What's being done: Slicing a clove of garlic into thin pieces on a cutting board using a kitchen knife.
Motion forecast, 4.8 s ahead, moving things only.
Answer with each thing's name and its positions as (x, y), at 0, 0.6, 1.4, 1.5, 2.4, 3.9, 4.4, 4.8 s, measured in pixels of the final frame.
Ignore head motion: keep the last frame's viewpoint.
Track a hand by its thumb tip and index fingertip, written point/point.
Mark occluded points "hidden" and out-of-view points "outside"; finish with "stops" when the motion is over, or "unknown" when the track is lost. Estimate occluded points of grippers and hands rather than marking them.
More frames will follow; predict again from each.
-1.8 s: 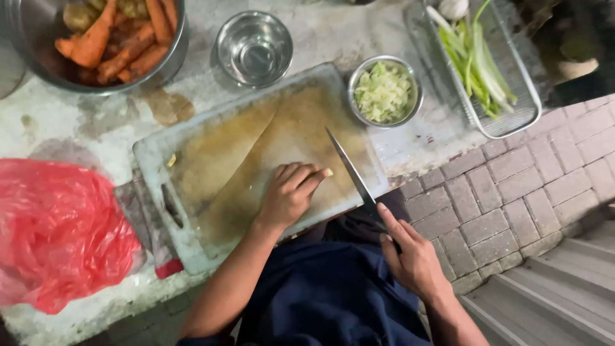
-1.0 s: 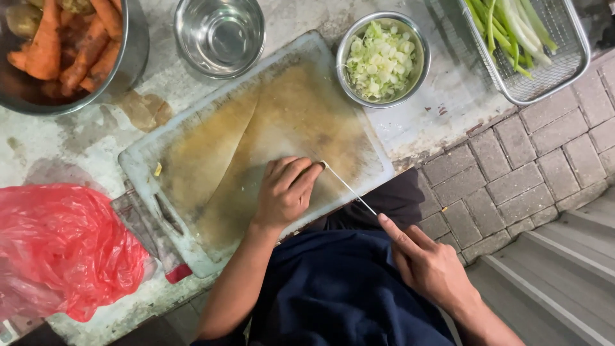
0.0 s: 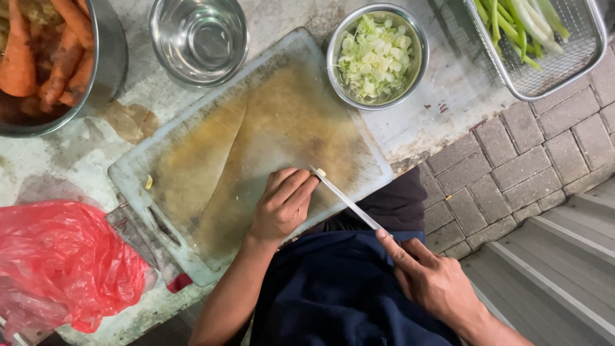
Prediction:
kitchen knife with black handle: (361, 213) (355, 203) (361, 208) (364, 209) (364, 212) (364, 203) (362, 208) (355, 203)
right hand: (398, 264)/(383, 234) (388, 249)/(371, 218) (396, 255)/(381, 226) (405, 258)/(386, 226) (403, 258)/(385, 230) (404, 249)/(382, 216) (408, 256)/(386, 226) (399, 248)/(376, 218)

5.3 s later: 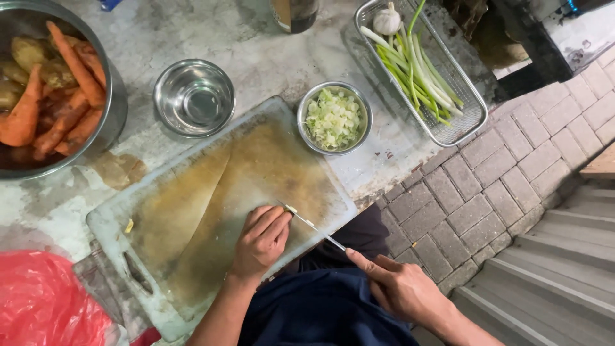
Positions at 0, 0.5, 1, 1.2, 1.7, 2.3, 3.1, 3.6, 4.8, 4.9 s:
kitchen knife with black handle: (332, 239) (331, 237) (328, 234) (330, 234) (332, 235) (358, 215) (399, 184) (421, 209) (368, 254) (365, 253)
pale green onion stalk piece: (285, 212) (283, 213) (284, 211) (285, 210) (284, 211) (284, 215) (278, 231) stops
left hand: (284, 214)/(290, 215) (284, 214)/(288, 214) (285, 215)/(290, 214) (286, 214)/(290, 212) (284, 214)/(289, 213) (286, 218)/(290, 216) (354, 161)/(360, 131) (301, 181)/(298, 182) (312, 185)/(314, 181) (312, 185)/(314, 181)
right hand: (374, 279)/(350, 251) (372, 277)/(349, 248) (366, 269)/(343, 241) (369, 271)/(345, 242) (369, 269)/(346, 240) (383, 247)/(370, 228) (416, 222)/(409, 203) (437, 247)/(437, 225) (393, 274)/(379, 251) (390, 273)/(375, 250)

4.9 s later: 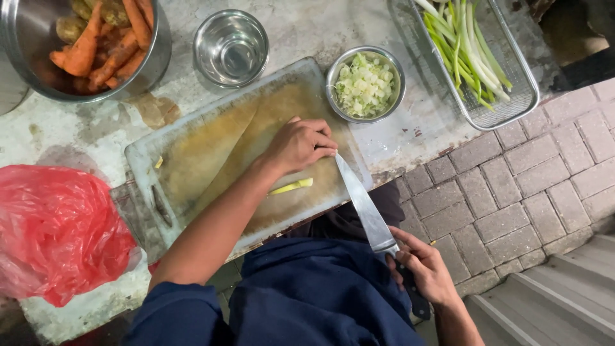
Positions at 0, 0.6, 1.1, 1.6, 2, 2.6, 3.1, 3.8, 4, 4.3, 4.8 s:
kitchen knife with black handle: (377, 230) (400, 201) (415, 205) (344, 209) (347, 208) (342, 217) (339, 215) (338, 210) (341, 214) (341, 215) (338, 210)
pale green onion stalk piece: (292, 185) (292, 185) (292, 185) (302, 181) (300, 170) (300, 163) stops
left hand: (334, 153)/(336, 150) (368, 106)/(366, 103) (356, 106)/(347, 102) (304, 185)/(299, 184) (298, 168)/(299, 170) (297, 163)/(300, 167) (299, 160)/(300, 164) stops
right hand: (399, 252)/(387, 228) (420, 229)/(415, 198) (435, 236)/(430, 207) (370, 255)/(361, 225) (371, 253)/(362, 223) (364, 260)/(354, 230) (361, 260)/(351, 228) (361, 257)/(351, 224) (365, 261)/(355, 228) (363, 267)/(354, 230) (359, 261)/(349, 223)

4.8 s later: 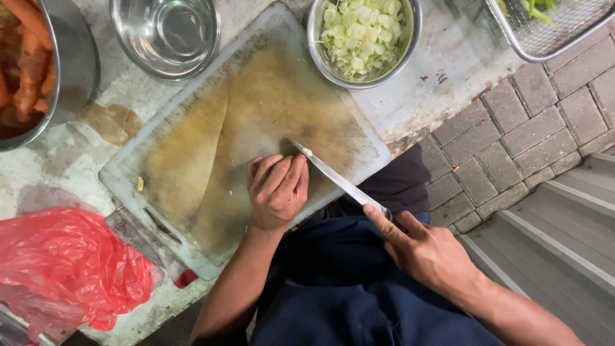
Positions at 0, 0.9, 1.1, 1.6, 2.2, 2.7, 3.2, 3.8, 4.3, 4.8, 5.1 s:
kitchen knife with black handle: (355, 192) (364, 201) (358, 195) (362, 199) (359, 193) (403, 164) (457, 132) (413, 179) (357, 191) (357, 194) (352, 190)
left hand: (301, 154)/(304, 160) (303, 157)/(302, 162) (296, 157)/(301, 163) (300, 156)/(303, 161) (303, 159)/(303, 162) (323, 171)/(322, 153) (395, 91)/(400, 50) (304, 133)/(300, 143) (306, 164)/(303, 170) (299, 157)/(303, 163) (301, 156)/(302, 162)
right hand: (388, 243)/(370, 208) (400, 247)/(384, 220) (396, 239)/(377, 214) (399, 244)/(380, 216) (395, 238)/(377, 207) (433, 200)/(412, 191) (477, 182)/(458, 161) (439, 224)/(436, 184) (391, 238)/(374, 201) (393, 244)/(373, 207) (389, 238)/(368, 201)

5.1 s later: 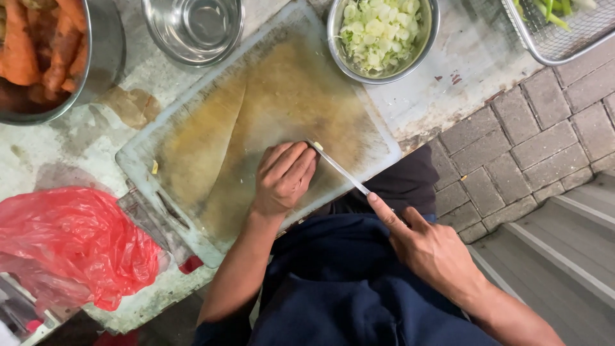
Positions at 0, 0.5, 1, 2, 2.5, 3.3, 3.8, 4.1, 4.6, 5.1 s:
kitchen knife with black handle: (358, 185) (354, 180) (359, 186) (358, 181) (371, 177) (481, 143) (388, 178) (357, 186) (356, 185) (353, 183)
pale green onion stalk piece: (310, 148) (310, 147) (312, 149) (310, 147) (312, 149) (305, 161) (312, 157) (310, 154) stops
left hand: (311, 148)/(312, 153) (315, 151)/(314, 151) (305, 153)/(312, 155) (310, 148)/(312, 153) (308, 157)/(311, 159) (398, 70)/(397, 20) (311, 155)/(310, 158) (307, 160)/(307, 173) (299, 156)/(306, 164) (301, 155)/(307, 162)
right hand: (392, 235)/(374, 197) (386, 231)/(369, 191) (394, 239)/(376, 198) (392, 233)/(374, 192) (404, 222)/(381, 188) (486, 193)/(480, 161) (413, 228)/(404, 189) (389, 234)/(371, 197) (389, 234)/(369, 197) (387, 235)/(367, 195)

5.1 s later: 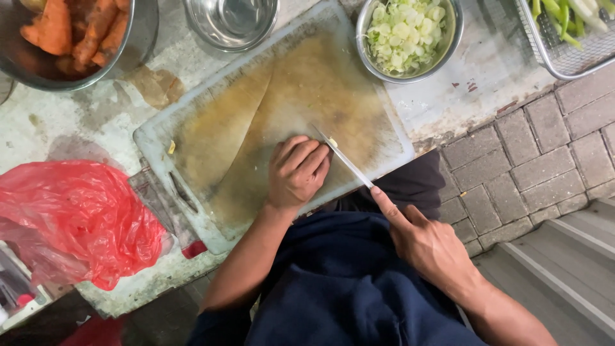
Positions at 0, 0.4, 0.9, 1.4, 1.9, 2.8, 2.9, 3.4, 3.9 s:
right hand: (393, 232)/(377, 191) (392, 231)/(375, 190) (397, 224)/(378, 183) (397, 234)/(381, 192) (392, 232)/(377, 189) (404, 227)/(389, 186) (399, 228)/(385, 189) (396, 232)/(381, 193) (397, 217)/(371, 179)

